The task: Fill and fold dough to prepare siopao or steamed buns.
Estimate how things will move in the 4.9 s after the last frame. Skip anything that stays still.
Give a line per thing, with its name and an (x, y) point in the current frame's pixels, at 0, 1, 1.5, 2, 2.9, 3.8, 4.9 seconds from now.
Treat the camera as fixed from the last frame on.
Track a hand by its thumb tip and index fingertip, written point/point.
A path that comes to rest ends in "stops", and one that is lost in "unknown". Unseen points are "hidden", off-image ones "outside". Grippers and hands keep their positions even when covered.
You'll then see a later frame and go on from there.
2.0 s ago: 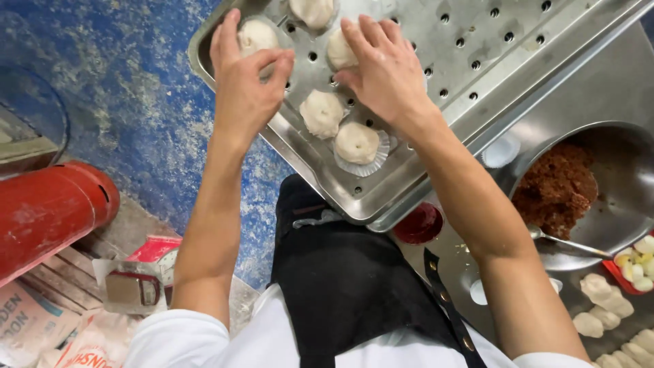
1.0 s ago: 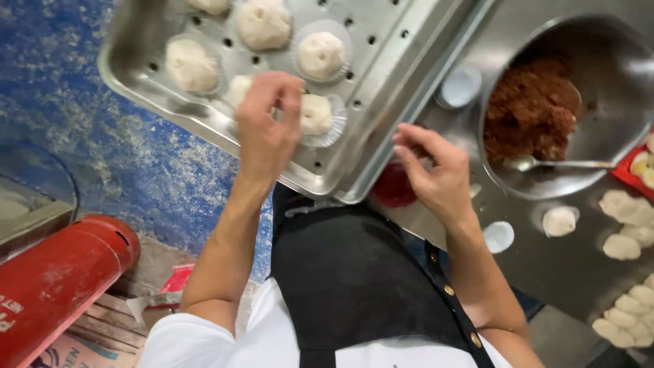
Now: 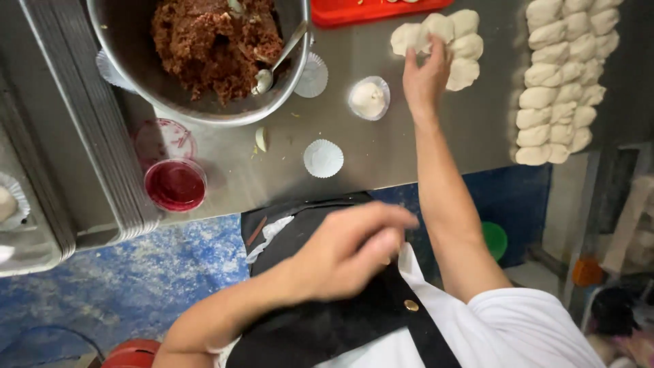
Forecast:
piece of white dough: (434, 31) (29, 235) (58, 214) (81, 203) (230, 136) (134, 124) (139, 97)
metal spoon: (280, 60) (280, 60) (280, 60) (280, 60) (284, 76) (290, 60) (274, 90)
left hand: (394, 255)/(412, 240) (87, 111)/(164, 39) (120, 93)/(169, 45) (212, 198)/(224, 193) (272, 130)/(282, 126) (178, 115)/(205, 99) (180, 96)/(188, 78)
right hand: (408, 51)/(427, 36) (126, 163)/(127, 59) (192, 165)/(184, 137) (274, 28)/(275, 8) (297, 81)/(295, 79) (308, 74)/(292, 60) (278, 113)/(268, 90)

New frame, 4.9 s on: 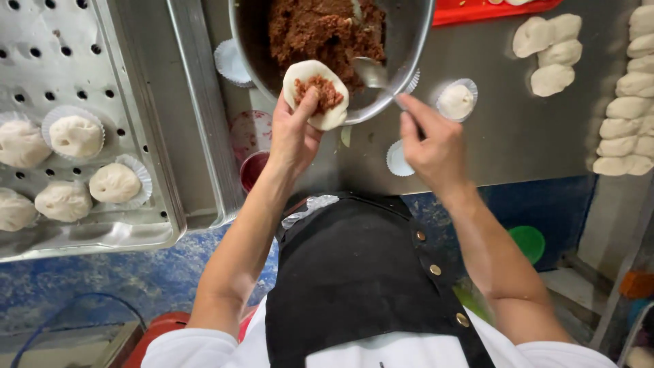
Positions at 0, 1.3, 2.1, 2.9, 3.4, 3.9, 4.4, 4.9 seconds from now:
piece of white dough: (316, 94) (370, 94) (350, 156) (364, 138) (370, 142) (377, 152) (368, 118) (383, 126)
metal spoon: (389, 91) (357, 82) stops
boiled egg wedge with yolk: hidden hidden (399, 138) (398, 135) (373, 144) (378, 158) (367, 126) (385, 139)
small piece of egg white: hidden hidden hidden hidden hidden (380, 145) (357, 107) (379, 123)
left hand: (309, 91)/(313, 73) (348, 95)/(358, 74) (339, 145)/(349, 133) (360, 131)/(366, 122) (374, 145)/(378, 123) (381, 160)/(386, 128) (367, 129)/(362, 96) (388, 147)/(378, 104)

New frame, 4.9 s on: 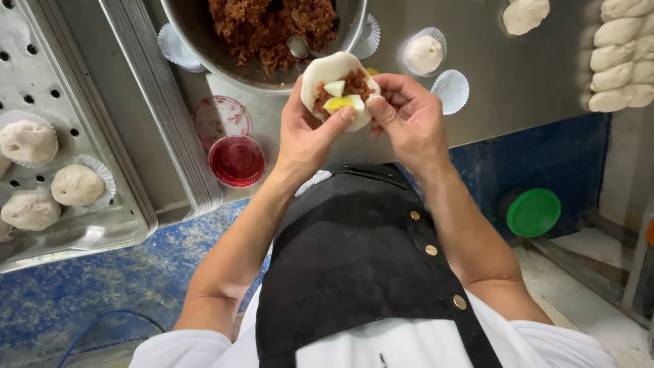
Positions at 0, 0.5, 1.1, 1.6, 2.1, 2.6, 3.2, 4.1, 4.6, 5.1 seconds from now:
piece of white dough: (339, 91) (344, 104) (349, 115) (337, 103) (337, 95) (342, 96) (328, 121) (328, 111) (339, 111) (397, 133)
small piece of egg white: (334, 88) (346, 100) hidden hidden hidden hidden hidden hidden hidden hidden
left hand: (347, 111)/(331, 69) (353, 123)/(347, 83) (355, 122)/(357, 93) (323, 105)/(325, 73) (329, 109)/(323, 63) (321, 104)/(337, 74) (287, 133)/(331, 90) (282, 78)/(336, 64) (308, 101)/(347, 74) (367, 102)/(363, 75)
right hand: (373, 99)/(373, 85) (374, 117)/(377, 96) (365, 119)/(371, 101) (354, 115)/(363, 98) (351, 108)/(355, 89) (347, 113)/(354, 89) (352, 127)/(354, 106) (347, 116)/(350, 103) (350, 115)/(356, 105) (394, 141)/(404, 109)

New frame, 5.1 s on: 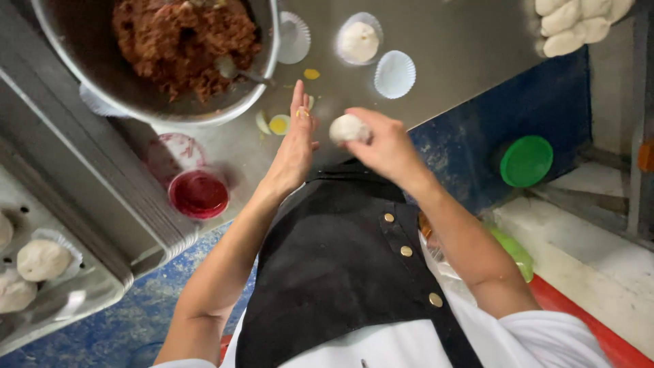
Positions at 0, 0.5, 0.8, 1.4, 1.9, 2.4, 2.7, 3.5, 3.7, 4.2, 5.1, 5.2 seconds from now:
piece of white dough: (349, 130) (386, 98) (435, 71) (431, 51) stops
piece of white dough: outside outside outside outside (326, 116) (253, 156) (242, 194) (240, 148) (222, 133) stops
metal spoon: (246, 75) (246, 75) (246, 75) (246, 75) (246, 75) (246, 75) (246, 75) (224, 43) (223, 56) (244, 39) outside outside
white fluted paper liner: (394, 75) (387, 84) (434, 74) (432, 49) stops
left hand: (301, 111)/(299, 80) (365, 77)/(375, 79) (361, 80)/(378, 86) (356, 83)/(369, 80) (247, 62)/(292, 5) (147, 120)/(196, 41) (209, 187)/(216, 126) (229, 152)/(234, 140) (207, 137)/(210, 123) (205, 131)/(208, 116) stops
right hand: (347, 140)/(350, 105) (387, 107)/(385, 82) (429, 85)/(436, 50) outside (317, 123)/(288, 14) (268, 131)/(235, 65) (253, 178)/(244, 162) (250, 61)/(224, 44) (247, 68)/(223, 52) (265, 57)/(257, 45) outside outside

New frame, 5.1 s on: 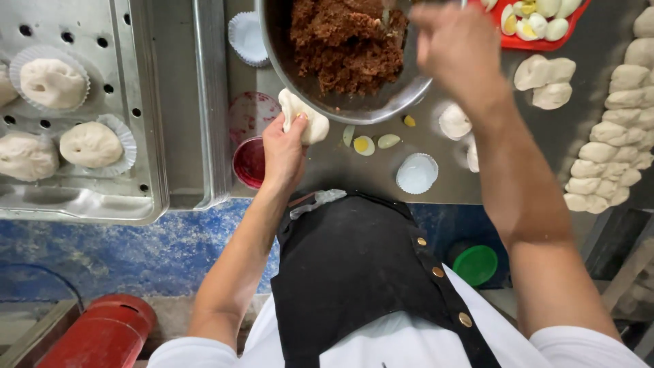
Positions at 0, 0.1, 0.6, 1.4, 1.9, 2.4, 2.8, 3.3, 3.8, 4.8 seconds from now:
piece of white dough: (305, 118) (305, 119) (306, 111) (312, 126) (325, 115) (324, 49) (345, 74) (347, 69) (331, 70) (335, 90)
metal spoon: (405, 14) (406, 9) (364, 65) (360, 89) (377, 90) (393, 64) (412, 58) (376, 98) (400, 105) (413, 78)
left hand: (303, 115)/(307, 104) (303, 116)/(308, 105) (303, 109)/(308, 100) (310, 123)/(317, 113) (311, 103)/(327, 95) (305, 41)/(323, 26) (339, 65)/(348, 46) (332, 68)/(343, 48) (317, 64)/(326, 45) (328, 84)/(331, 66)
right hand: (423, 33)/(414, 24) (417, 9)/(414, 6) (379, 84)/(377, 78) (376, 108)/(375, 102) (396, 110)/(383, 99) (413, 105)/(410, 78) (427, 98)/(429, 74) (388, 128)/(387, 104) (413, 138)/(404, 123) (447, 98)/(453, 75)

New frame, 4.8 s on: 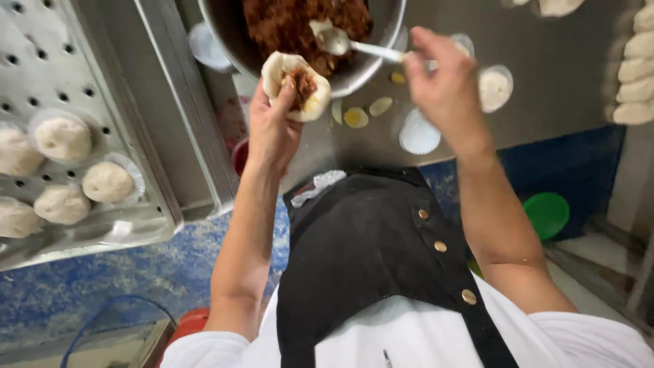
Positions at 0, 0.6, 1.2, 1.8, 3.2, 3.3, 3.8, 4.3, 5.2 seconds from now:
piece of white dough: (296, 87) (318, 96) (343, 112) (327, 114) (339, 104) (342, 100) (345, 97) (355, 107) (366, 127)
piece of yellow egg yolk: (398, 77) (398, 70) (343, 112) (328, 111) (344, 95) (346, 91) (347, 89) (366, 113) hidden
boiled egg white wedge: (380, 106) (380, 106) (380, 106) (389, 103) (343, 112) (346, 108) (351, 106) (358, 126) (361, 126)
left hand: (286, 84)/(286, 64) (307, 98)/(314, 75) (334, 108)/(344, 92) (313, 105)/(327, 90) (343, 116)/(338, 80) (343, 112)/(336, 76) (347, 110)/(339, 74) (371, 130)/(356, 86) (374, 132)/(378, 100)
right hand: (405, 63)/(408, 36) (403, 73)/(404, 61) (382, 99)/(384, 89) (396, 104)/(393, 96) (391, 121)/(392, 112) (388, 124)/(387, 114) (374, 125)/(377, 111) (385, 119)/(391, 116) (386, 133)/(391, 113)

